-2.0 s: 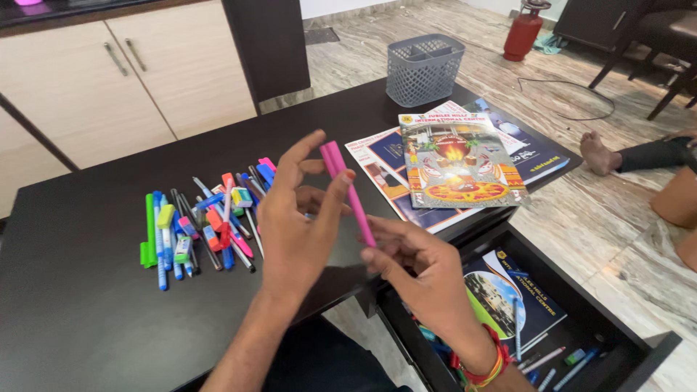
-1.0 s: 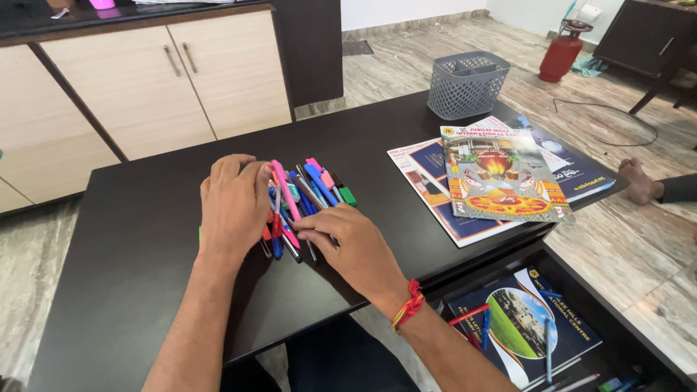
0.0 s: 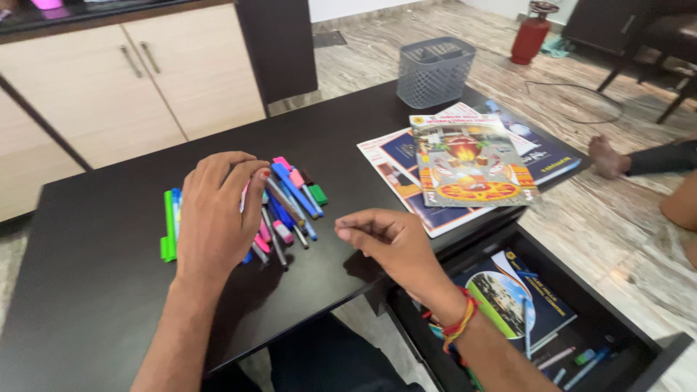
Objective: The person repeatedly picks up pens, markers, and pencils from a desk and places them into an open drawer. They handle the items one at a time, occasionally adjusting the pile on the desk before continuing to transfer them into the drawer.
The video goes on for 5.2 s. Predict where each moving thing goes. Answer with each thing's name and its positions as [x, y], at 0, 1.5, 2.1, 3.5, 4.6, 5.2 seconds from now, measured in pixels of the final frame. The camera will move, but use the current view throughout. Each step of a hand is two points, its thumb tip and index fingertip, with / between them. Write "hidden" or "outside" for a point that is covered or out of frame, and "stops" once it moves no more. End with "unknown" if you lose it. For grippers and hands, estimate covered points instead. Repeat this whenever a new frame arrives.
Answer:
brown pen: [283, 203] [283, 203] [283, 203] hidden [300, 221] [344, 189]
left hand: [264, 176]/[263, 167] [430, 320]/[425, 317] [431, 324]/[424, 318] [281, 225]/[305, 209] [282, 221]/[302, 213] [328, 193]/[342, 180]
right hand: [349, 237]/[342, 228] [441, 318]/[439, 294] [439, 313]/[431, 301] [366, 204]/[365, 196] [353, 215]/[354, 206] [358, 216]/[357, 209]

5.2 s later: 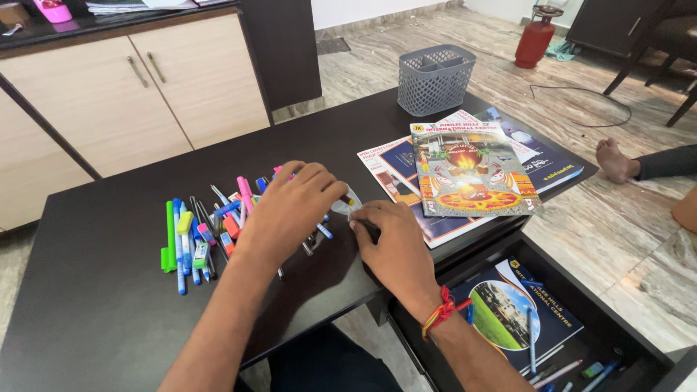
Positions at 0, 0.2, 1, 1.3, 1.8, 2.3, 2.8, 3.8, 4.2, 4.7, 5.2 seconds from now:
red pen: [463, 305] [463, 305] [463, 305] [463, 305] [463, 305] [475, 307] [483, 312] [461, 251] [335, 211] [281, 197] [282, 208]
left hand: [324, 204]/[339, 191] [339, 207]/[347, 203] [341, 197]/[375, 169] [411, 229]/[443, 206] [470, 327]/[481, 321] [453, 332]/[451, 324] [464, 318]/[460, 313] [466, 235]/[461, 216] [317, 193]/[307, 176] [271, 216]/[282, 209] [268, 221]/[288, 221]
right hand: [355, 226]/[354, 220] [364, 220]/[367, 213] [437, 226]/[431, 220] [539, 245]/[532, 237] [508, 292]/[501, 285] [486, 310]/[480, 295] [491, 323]/[484, 311] [469, 297]/[474, 284] [360, 266]/[363, 256] [298, 241]/[299, 229] [301, 245]/[300, 230]

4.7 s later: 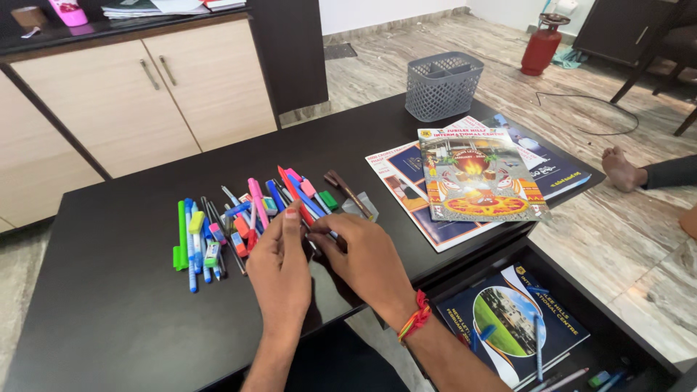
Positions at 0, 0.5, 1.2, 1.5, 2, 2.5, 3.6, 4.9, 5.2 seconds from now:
red pen: [296, 197] [296, 209] [301, 213] stops
light blue pen: [539, 347] [539, 347] [539, 347] [539, 347] [553, 345] [531, 347] [525, 275] [331, 210] [333, 211]
blue pen cap: hidden hidden hidden hidden hidden [502, 338] [517, 273] [315, 202] [318, 206]
left hand: [290, 214]/[299, 208] [287, 219]/[305, 220] [493, 310]/[481, 311] [519, 355]/[513, 328] [506, 347]/[492, 331] [494, 342]/[494, 331] [530, 282]/[526, 268] [318, 212]/[314, 193] [352, 219]/[344, 201]
right hand: [315, 240]/[316, 228] [318, 243]/[316, 229] [503, 299]/[495, 288] [562, 314]/[557, 307] [544, 331]/[559, 331] [530, 344]/[537, 344] [537, 284]/[529, 276] [353, 227]/[344, 208] [445, 242]/[430, 232]

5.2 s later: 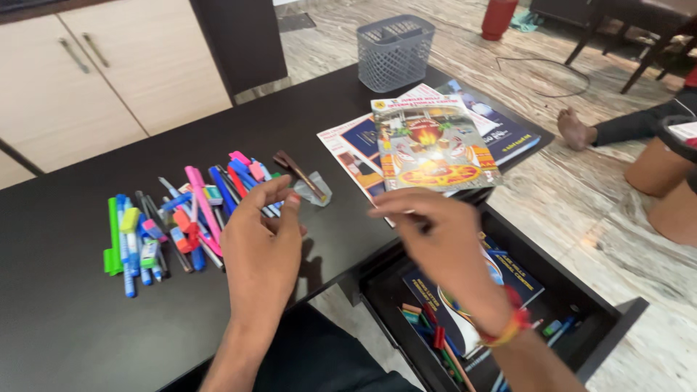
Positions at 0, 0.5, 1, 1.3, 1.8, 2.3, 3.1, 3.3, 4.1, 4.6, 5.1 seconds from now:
blue patterned pen with cap: hidden hidden hidden hidden hidden hidden hidden hidden hidden [476, 290] [478, 265]
peach pen: [474, 377] [474, 377] [474, 377] [474, 377] hidden hidden hidden hidden [513, 340] [483, 330] [485, 313]
green pen: [462, 369] [462, 369] [462, 369] [462, 369] [475, 356] [490, 342] hidden hidden [490, 308] [484, 326] [484, 326]
pink pencil: hidden hidden hidden hidden hidden [478, 311] [460, 291] [455, 287] [469, 284] stops
left hand: [293, 201]/[286, 182] [467, 264]/[470, 253] [455, 307]/[443, 282] [449, 356]/[422, 293] [445, 332]/[430, 292] [449, 296]/[442, 269] [439, 298]/[438, 283] [440, 296]/[437, 281] [475, 302]/[478, 293] [477, 293]/[476, 282] [486, 272]/[487, 259]
right hand: [393, 217]/[376, 207] [541, 272]/[538, 258] [532, 309]/[530, 300] [493, 360]/[498, 345] [470, 366]/[476, 304] [491, 319]/[500, 287] [466, 349]/[455, 309] [477, 316]/[476, 292] [489, 299]/[493, 283] [482, 297]/[477, 282] [495, 279]/[487, 260]

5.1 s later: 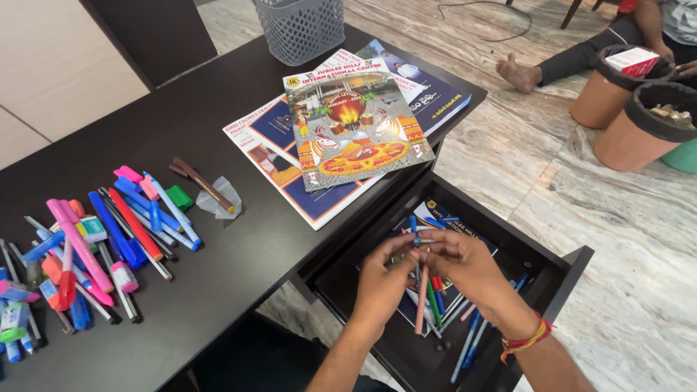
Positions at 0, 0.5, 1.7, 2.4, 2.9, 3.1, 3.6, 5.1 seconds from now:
blue patterned pen with cap: [415, 240] [418, 215] [154, 200] [126, 226] stops
peach pen: [421, 294] [426, 279] [193, 222] [153, 217] stops
left hand: [414, 253]/[416, 237] [420, 235]/[421, 211] [115, 228]/[114, 202] [29, 213]/[45, 187] [70, 203]/[86, 176] [154, 197]/[183, 172] [395, 240]/[407, 232] [425, 284]/[434, 274]
right hand: [425, 258]/[417, 238] [429, 236]/[421, 211] [134, 173]/[158, 132] [94, 196]/[100, 176] [198, 190]/[197, 170] [325, 184]/[312, 173] [461, 232]/[447, 222] [430, 261]/[421, 261]

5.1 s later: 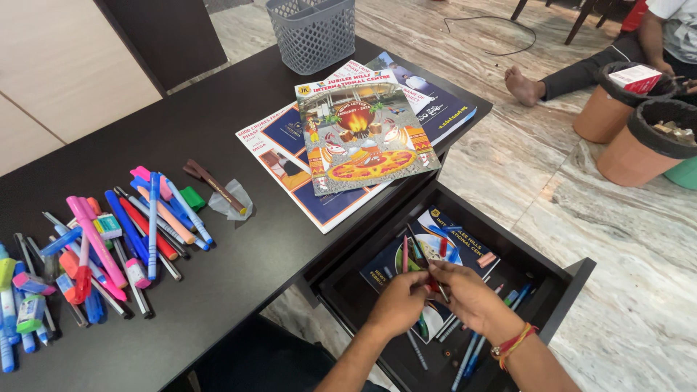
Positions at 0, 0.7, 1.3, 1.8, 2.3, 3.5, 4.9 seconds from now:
grey pen: [427, 261] [470, 209] [400, 164] [226, 154] [140, 232] stops
red pen cap: [433, 285] [455, 249] [381, 204] [221, 189] [143, 197] [137, 215] [137, 215]
pink pencil: [405, 256] [405, 256] [405, 256] [405, 256] [405, 256] [405, 256] [409, 275]
left hand: [428, 288]/[437, 279] [451, 255]/[453, 231] [349, 227]/[356, 193] [157, 238]/[156, 215] [66, 261]/[56, 243] [293, 231]/[290, 204] [406, 274]/[416, 267]
right hand: [433, 267]/[424, 266] [463, 232]/[448, 227] [386, 192]/[367, 182] [180, 152]/[174, 177] [80, 141]/[99, 188] [432, 144]/[392, 176] [421, 258]/[419, 253]

